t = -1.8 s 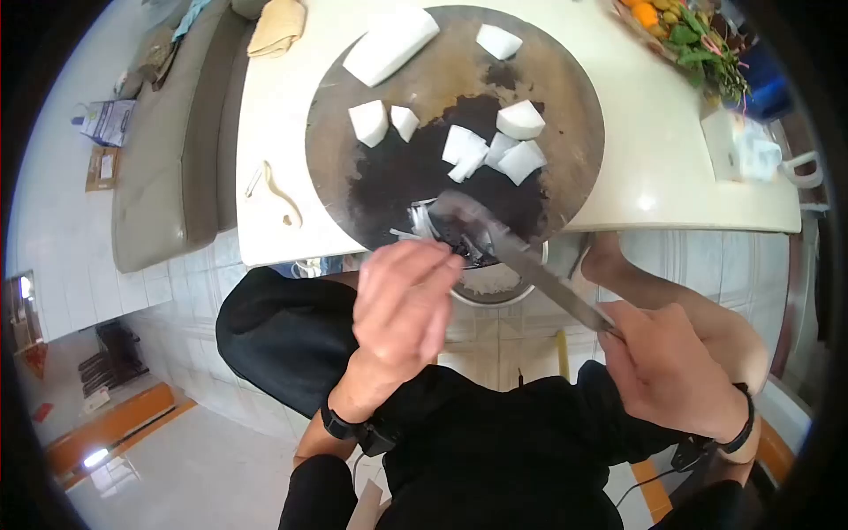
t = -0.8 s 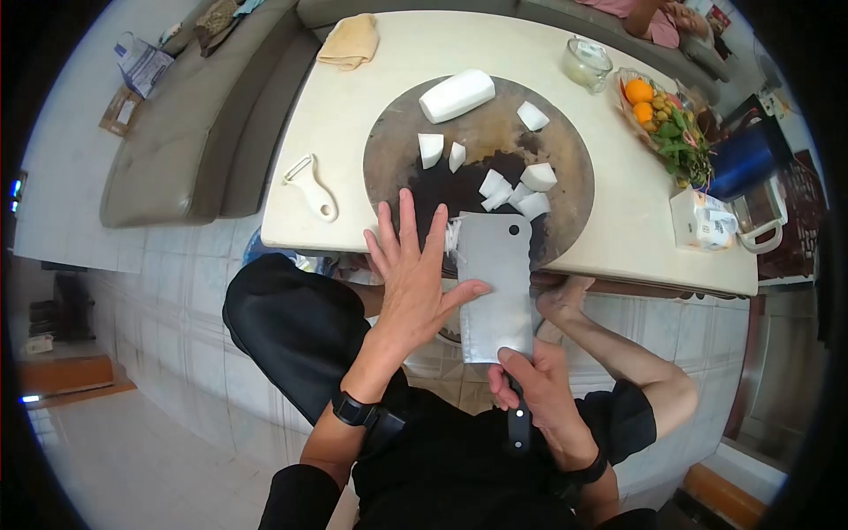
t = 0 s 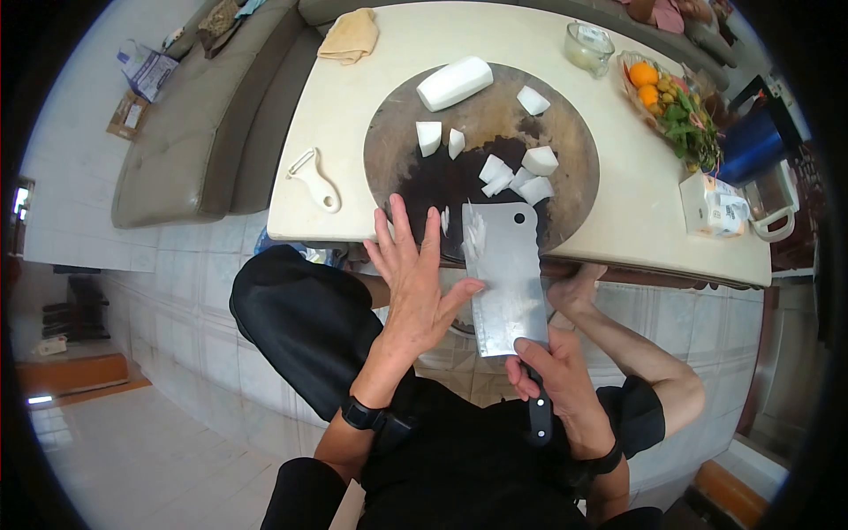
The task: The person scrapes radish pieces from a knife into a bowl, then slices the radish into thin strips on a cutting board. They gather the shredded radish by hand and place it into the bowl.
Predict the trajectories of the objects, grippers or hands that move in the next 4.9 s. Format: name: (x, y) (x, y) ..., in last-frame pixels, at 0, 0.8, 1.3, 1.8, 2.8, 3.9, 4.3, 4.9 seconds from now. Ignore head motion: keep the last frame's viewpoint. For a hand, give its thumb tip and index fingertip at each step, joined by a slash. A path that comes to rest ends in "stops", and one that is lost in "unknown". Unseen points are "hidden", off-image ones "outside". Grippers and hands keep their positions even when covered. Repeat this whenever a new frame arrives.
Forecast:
steel cleaver: (505, 281) (493, 290) (501, 285) (529, 326) (539, 346) (543, 343) (543, 340) (551, 334)
bunch of thin radish strips: (474, 235) (452, 242) (458, 243) (495, 287) (519, 312) hidden hidden hidden
left hand: (483, 285)/(432, 212) (473, 274)/(432, 215) (427, 239)/(439, 218) (466, 305)/(459, 260) (503, 352)/(493, 304) (488, 306)/(485, 303) (494, 295)/(496, 290) (537, 314)/(541, 301)
right hand: (518, 341)/(511, 354) (517, 349)/(514, 369) (526, 343)/(524, 364) (563, 380)/(561, 393) (552, 377)/(549, 381) (552, 376)/(551, 381) (551, 374)/(549, 377) (555, 370)/(552, 374)

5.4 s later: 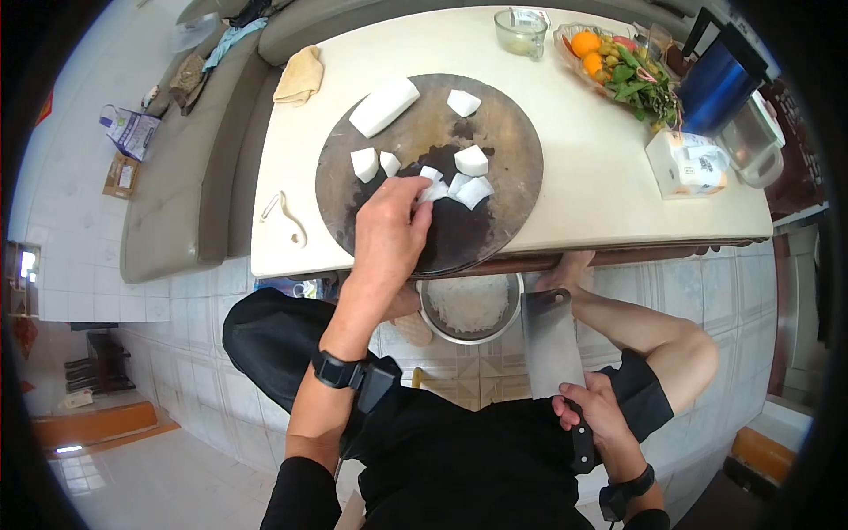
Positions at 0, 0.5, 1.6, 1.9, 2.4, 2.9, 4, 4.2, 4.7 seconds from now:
steel cleaver: (553, 344) (566, 295) (407, 268) (384, 250) (392, 261) (391, 254) (417, 203) (426, 191) (420, 215)
thin radish slice: (432, 192) hidden (416, 261) (415, 255) (422, 265) (420, 264) (406, 244) (406, 246) (386, 231)
left hand: (426, 201)/(425, 185) (407, 272)/(417, 248) (410, 299)/(407, 285) (411, 289)/(409, 273) (409, 296)/(407, 281) (414, 287)/(410, 274) (392, 246)/(389, 228) (400, 258)/(397, 236) (376, 245)/(372, 244)
right hand: (563, 387)/(558, 394) (582, 374)/(577, 379) (503, 308)/(486, 271) (483, 302)/(457, 263) (476, 301)/(469, 266) (487, 305)/(478, 276) (495, 253)/(482, 243) (506, 245)/(495, 237) (495, 264)/(491, 258)

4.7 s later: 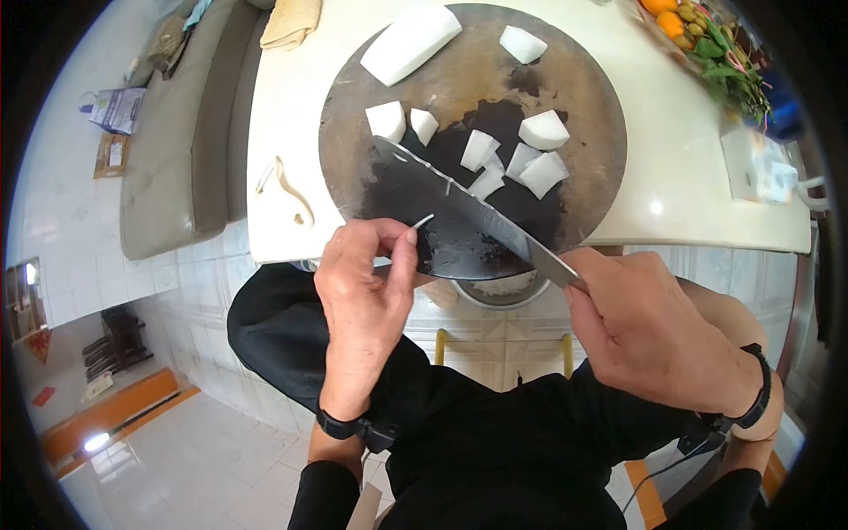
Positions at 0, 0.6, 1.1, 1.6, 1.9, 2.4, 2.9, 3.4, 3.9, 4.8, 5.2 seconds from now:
steel cleaver: (474, 212) (470, 216) (472, 226) (471, 229) (472, 227) (475, 224) (460, 217) (453, 189) (452, 213) (576, 106) (578, 118)
thin radish slice: (421, 223) (445, 242) (451, 247) (452, 247) (451, 248) (451, 248) (449, 250) (425, 214) stops
left hand: (407, 240)/(402, 240) (429, 262)/(432, 247) (434, 256)/(437, 245) (433, 260)/(439, 245) (433, 260)/(439, 248) (435, 252)/(438, 247) (434, 252)/(438, 247) (414, 242)/(414, 226) (363, 233)/(410, 213) (418, 203)/(427, 174) (479, 197)/(484, 177)
right hand: (577, 298)/(571, 286) (562, 302)/(567, 295) (560, 309)/(573, 308) (565, 307)/(576, 305) (565, 305)/(571, 306) (561, 303)/(568, 303) (532, 296)/(544, 296) (544, 290)/(555, 287) (541, 317)/(554, 345) (641, 246)/(625, 246) (646, 261)/(638, 271)

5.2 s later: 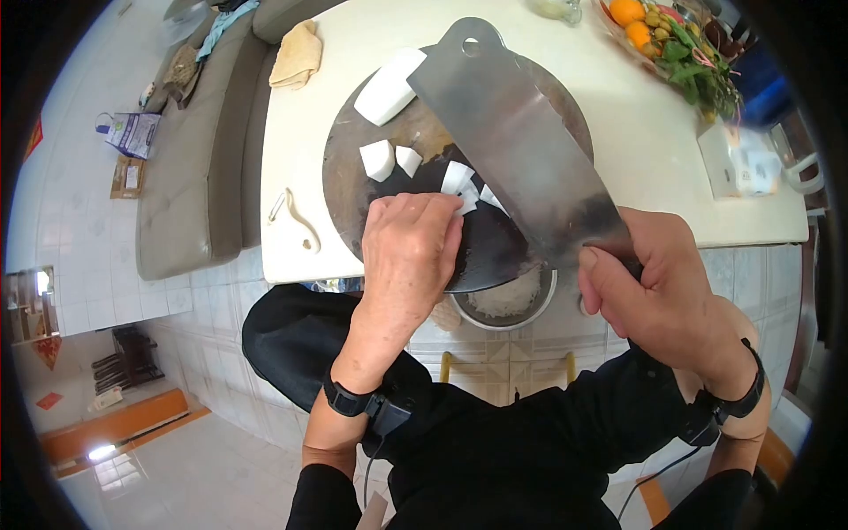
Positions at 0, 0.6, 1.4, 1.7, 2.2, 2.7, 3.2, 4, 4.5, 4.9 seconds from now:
steel cleaver: (519, 143) (508, 225) (512, 301) (490, 292) (508, 301) (472, 284) (497, 292) (499, 287) (484, 292) (541, 240)
thin radish slice: (466, 199) (488, 265) (482, 261) (482, 261) (483, 261) (482, 260) (488, 262) stops
left hand: (455, 219)/(458, 202) (475, 286)/(487, 264) (457, 303)/(468, 287) (459, 306)/(462, 297) (466, 303)/(467, 291) (461, 309)/(465, 298) (463, 299)/(472, 285) (463, 305)/(474, 282) (459, 305)/(470, 290) (481, 281)/(491, 258)
right hand: (592, 258)/(587, 268) (600, 306)/(603, 298) (593, 383)/(596, 342) (584, 373)/(586, 333) (587, 382)/(597, 354) (570, 373)/(566, 335) (585, 389)/(589, 361) (595, 369)/(597, 349) (580, 373)/(582, 350) (619, 346)/(616, 328)

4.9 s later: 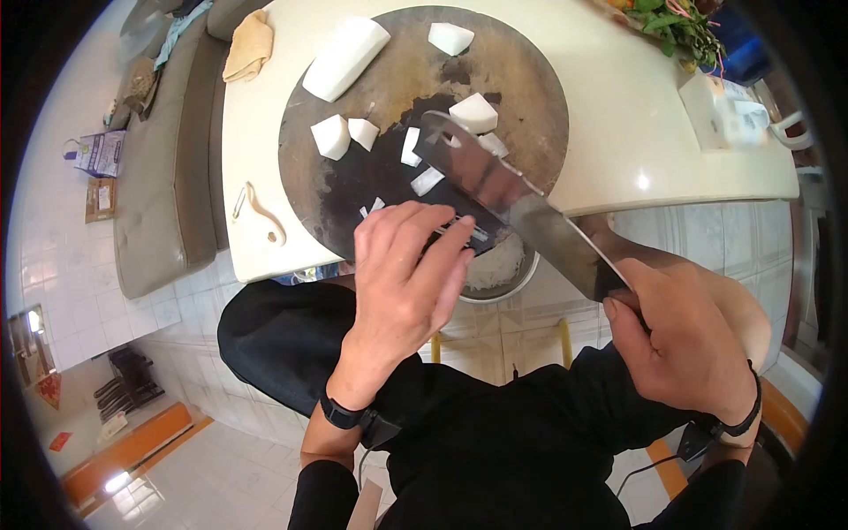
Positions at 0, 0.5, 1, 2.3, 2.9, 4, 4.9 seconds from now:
steel cleaver: (517, 201) (513, 210) (531, 189) (471, 265) stops
thin radish slice: (466, 231) (393, 228) hidden (369, 219) stops
narrow radish slice: (427, 182) (427, 182) (429, 180) (464, 231) stops
left hand: (455, 254)/(462, 228) (407, 244)/(410, 236) (422, 202)/(411, 178) (439, 288)/(443, 276) (444, 284)/(445, 267) stops
right hand: (617, 314)/(612, 295) (607, 314)/(604, 303) (620, 303)/(617, 295) (592, 338)/(583, 295) (589, 337)/(584, 300) (592, 341)/(581, 308) (595, 343)/(592, 313)

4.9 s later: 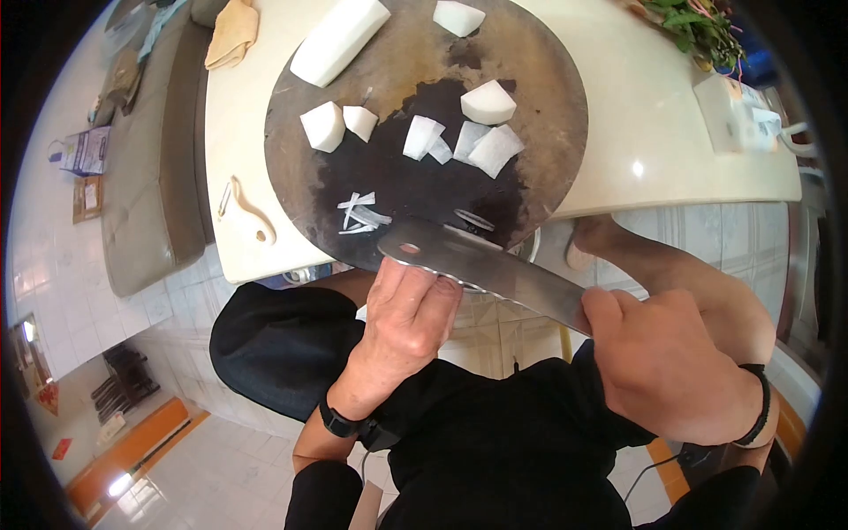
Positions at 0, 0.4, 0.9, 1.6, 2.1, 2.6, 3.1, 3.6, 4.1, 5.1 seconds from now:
steel cleaver: (482, 269) (488, 246) (480, 264) (522, 205) (478, 222) (423, 222) (479, 138) (560, 103) (565, 107) (572, 111)
narrow radish slice: (473, 232) (469, 233) (473, 233) (477, 234) (361, 206) (355, 210) (348, 214) (348, 214) hidden hidden
wide radish slice: (423, 136) (423, 136) (423, 136) (423, 136) (423, 136) (423, 136) (423, 136) (423, 136) (417, 141) (457, 153)
left hand: (446, 283)/(452, 269) (449, 272)/(459, 251) (450, 278)/(458, 256) (465, 244)/(466, 230) (364, 209)/(347, 199) (304, 209)/(340, 174) (323, 205)/(315, 166) (358, 187)/(355, 160) (422, 175)/(437, 140) (427, 167)/(440, 151)
right hand: (609, 356)/(609, 328) (603, 335)/(605, 322) (603, 342)/(604, 321) (627, 320)/(631, 314) (592, 327)/(600, 323) (540, 329)/(555, 353) (589, 278)/(593, 312) (644, 257)/(630, 266) (648, 262)/(634, 261) (650, 273)/(642, 265)

